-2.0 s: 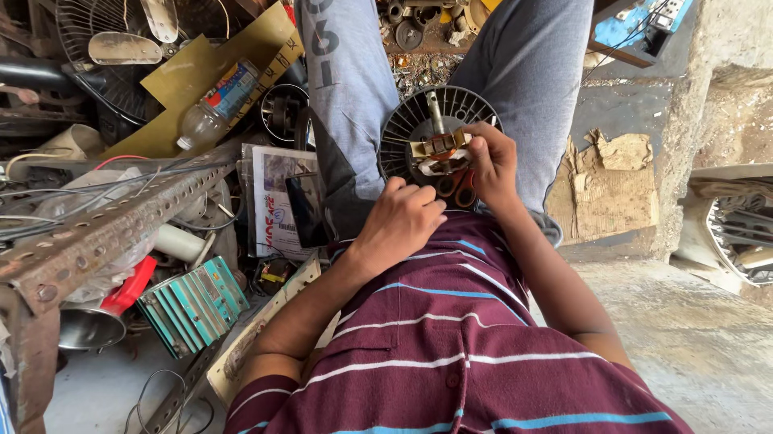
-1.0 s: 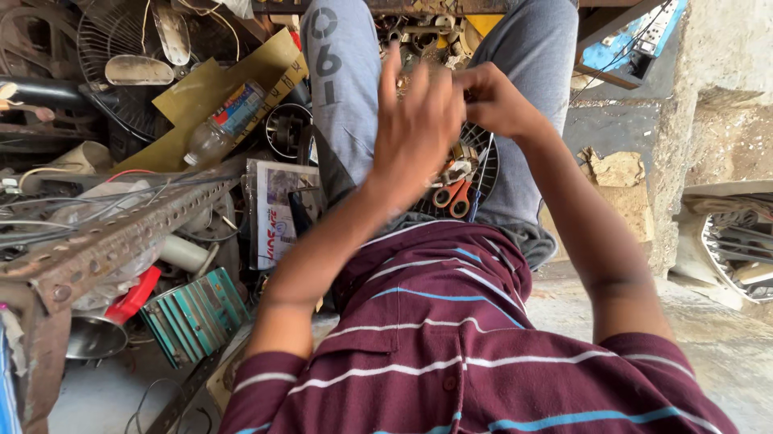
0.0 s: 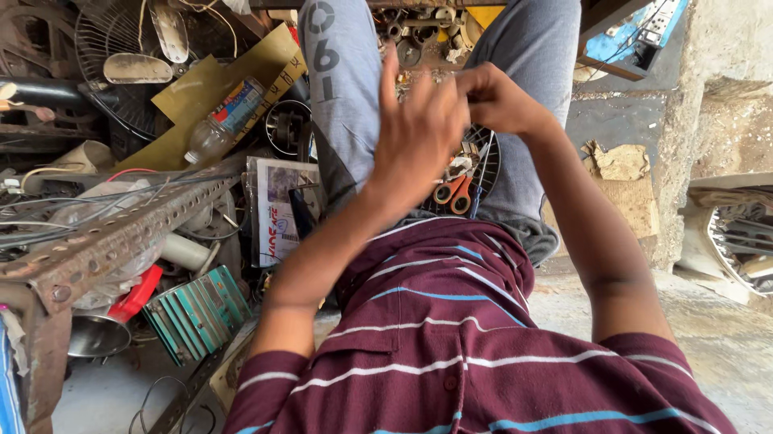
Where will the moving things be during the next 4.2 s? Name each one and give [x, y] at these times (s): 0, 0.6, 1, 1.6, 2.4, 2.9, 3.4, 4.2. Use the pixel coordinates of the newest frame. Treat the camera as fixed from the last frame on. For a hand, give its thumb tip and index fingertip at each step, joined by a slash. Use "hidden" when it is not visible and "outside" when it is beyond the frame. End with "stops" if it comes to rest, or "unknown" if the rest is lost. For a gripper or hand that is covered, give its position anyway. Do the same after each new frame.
thin copper winding wire: [465, 96] [425, 144] [459, 97] [422, 146] [434, 188] [460, 104] [433, 181] [457, 174]
left hand: [449, 109]/[443, 113] [414, 117]/[406, 124] [445, 121]/[444, 119] [405, 119]/[400, 127] [424, 206]/[421, 207] [443, 86]/[441, 85] [424, 197]/[417, 197] [442, 206]/[443, 202]
right hand: [437, 116]/[434, 109] [441, 199]/[439, 176] [440, 111]/[438, 107] [447, 194]/[441, 178] [448, 194]/[441, 177] [435, 109]/[431, 97] [450, 189]/[444, 173] [475, 143]/[478, 140]

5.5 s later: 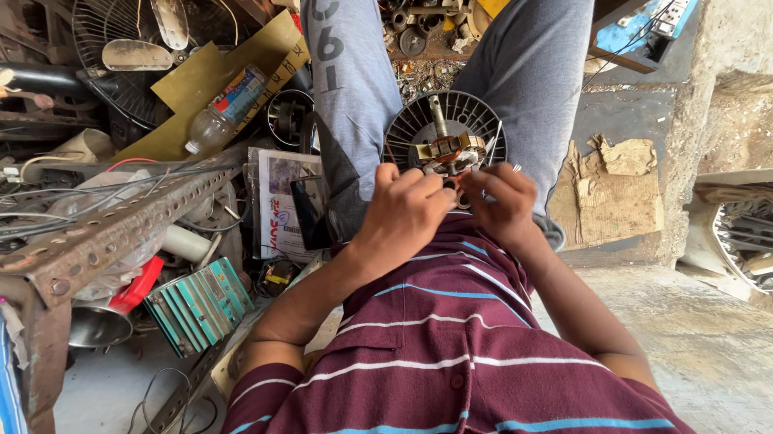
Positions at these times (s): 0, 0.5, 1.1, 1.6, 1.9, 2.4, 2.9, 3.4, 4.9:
thin copper winding wire: [457, 183] [474, 162] [476, 153] [450, 139] [441, 190] [455, 90] [464, 134] [450, 134] [459, 132]
left hand: [450, 199]/[443, 205] [474, 212]/[478, 187] [472, 212]/[479, 179] [456, 215]/[449, 205] [435, 242]/[428, 237] [456, 65]/[444, 55] [473, 197]/[471, 185] [462, 153]/[460, 145] [457, 177]/[455, 177]
right hand: [463, 179]/[465, 175] [487, 150]/[487, 150] [494, 140]/[493, 141] [462, 111]/[462, 111] [461, 186]/[450, 176] [463, 111]/[480, 104] [464, 120]/[463, 116] [467, 141]/[444, 122] [464, 125]/[459, 121]

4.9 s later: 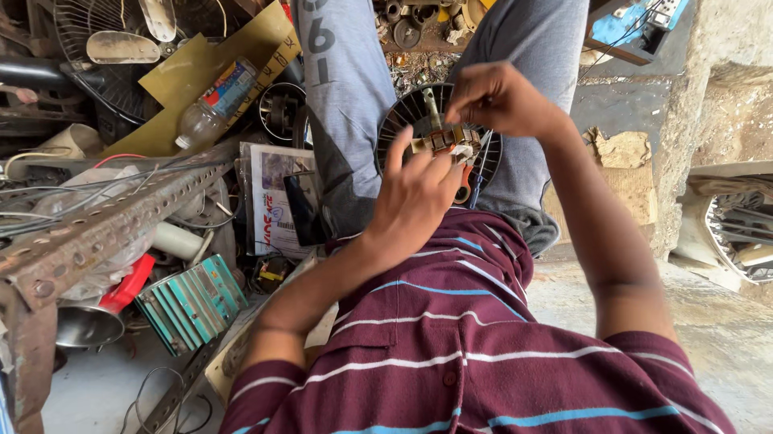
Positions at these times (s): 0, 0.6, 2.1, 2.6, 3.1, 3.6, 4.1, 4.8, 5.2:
thin copper winding wire: [451, 130] [430, 106] [448, 127] [433, 144] [433, 71] [419, 94] [452, 146] [437, 86] [450, 133]
left hand: [449, 176]/[447, 176] [424, 60]/[412, 67] [453, 170]/[451, 167] [430, 121]/[415, 122] [428, 24]/[412, 26] outside [440, 215]/[446, 200] [436, 44]/[424, 51] [452, 185]/[452, 180]
right hand: [456, 122]/[450, 119] [448, 178]/[446, 160] [456, 116]/[449, 110] [440, 192]/[438, 169] [444, 98]/[457, 96] [418, 114]/[413, 108] [457, 116]/[455, 114] [447, 111]/[464, 95] [457, 117]/[455, 113]

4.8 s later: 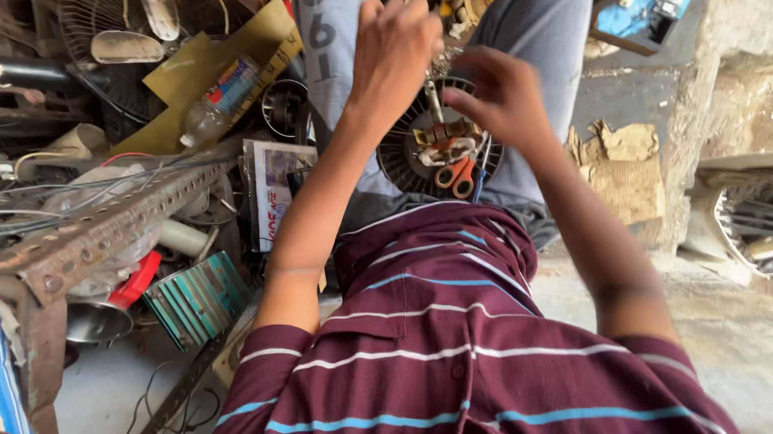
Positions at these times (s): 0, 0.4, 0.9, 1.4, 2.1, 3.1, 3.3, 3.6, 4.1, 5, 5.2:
thin copper winding wire: [440, 75] [453, 122] [433, 114] [452, 112] [437, 78] [431, 71] [454, 69] [459, 127] [429, 91] [433, 119] [451, 62]
left hand: [438, 32]/[426, 39] [456, 175]/[455, 170] [422, 72]/[415, 84] [460, 147]/[457, 138] [433, 28]/[427, 35] [421, 19]/[412, 30] [449, 19]/[444, 28] [453, 186]/[460, 179] [423, 38]/[408, 48] [415, 90]/[410, 98] [447, 16]/[443, 17]
right hand: [449, 100]/[467, 84] [460, 106]/[457, 102] [450, 180]/[447, 159] [448, 101]/[446, 94] [456, 127]/[470, 123] [458, 141]/[467, 135] [432, 80]/[430, 67] [469, 97]/[465, 93] [452, 158]/[457, 143] [453, 181]/[449, 150] [455, 102]/[467, 85]

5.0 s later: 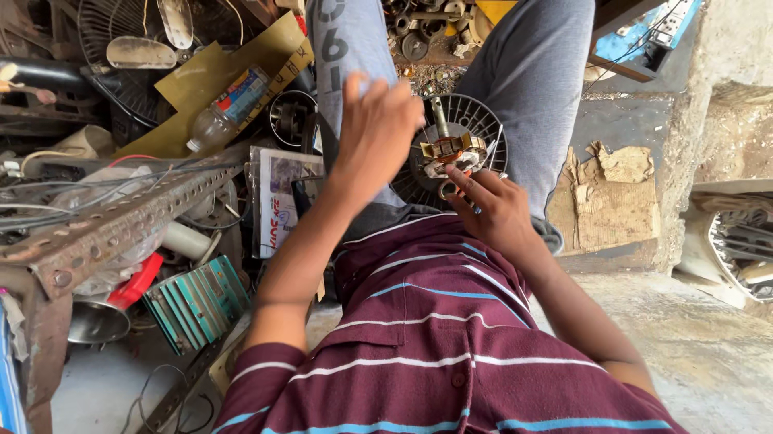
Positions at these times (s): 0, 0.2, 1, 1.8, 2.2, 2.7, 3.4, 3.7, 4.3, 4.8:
thin copper winding wire: [435, 140] [454, 87] [433, 131] [438, 180] [461, 101] [467, 187] [484, 99] [467, 147] [452, 95] [445, 97]
left hand: [418, 111]/[413, 118] [451, 43]/[448, 45] [414, 88]/[410, 98] [428, 189]/[425, 187] [460, 52]/[457, 61] [443, 247]/[440, 252] [464, 104]/[464, 106] [447, 206]/[450, 202] [444, 57]/[445, 65] [446, 43]/[446, 45]
right hand: [453, 200]/[450, 170] [457, 125]/[469, 109] [447, 191]/[452, 170] [453, 191]/[447, 174] [451, 112]/[453, 94] [477, 153]/[480, 159] [448, 110]/[454, 102] [471, 135]/[470, 129] [441, 105]/[442, 90] [421, 109]/[415, 101]

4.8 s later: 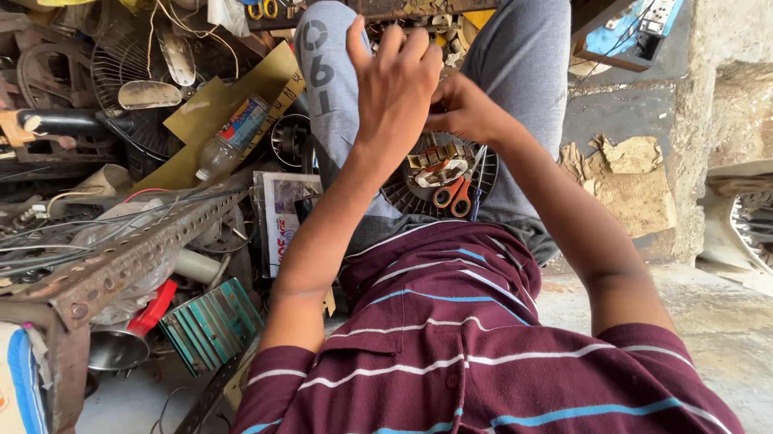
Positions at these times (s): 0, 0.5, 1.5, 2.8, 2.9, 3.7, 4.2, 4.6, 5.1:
thin copper winding wire: [434, 108] [455, 190] [463, 161] [429, 179] [426, 167] [456, 185] [424, 120] [444, 144] [431, 179]
left hand: [428, 58]/[428, 61] [444, 230]/[441, 229] [443, 216]/[443, 214] [411, 169]/[409, 180] [417, 140]/[410, 146] [438, 223]/[442, 220] [418, 72]/[411, 77] [456, 176]/[453, 178] [413, 160]/[408, 170]
right hand: [412, 123]/[406, 116] [469, 166]/[454, 155] [479, 124]/[479, 113] [445, 211]/[438, 193] [441, 207]/[438, 191] [469, 154]/[468, 143] [457, 185]/[464, 189] [443, 138]/[438, 133] [447, 223]/[442, 197]

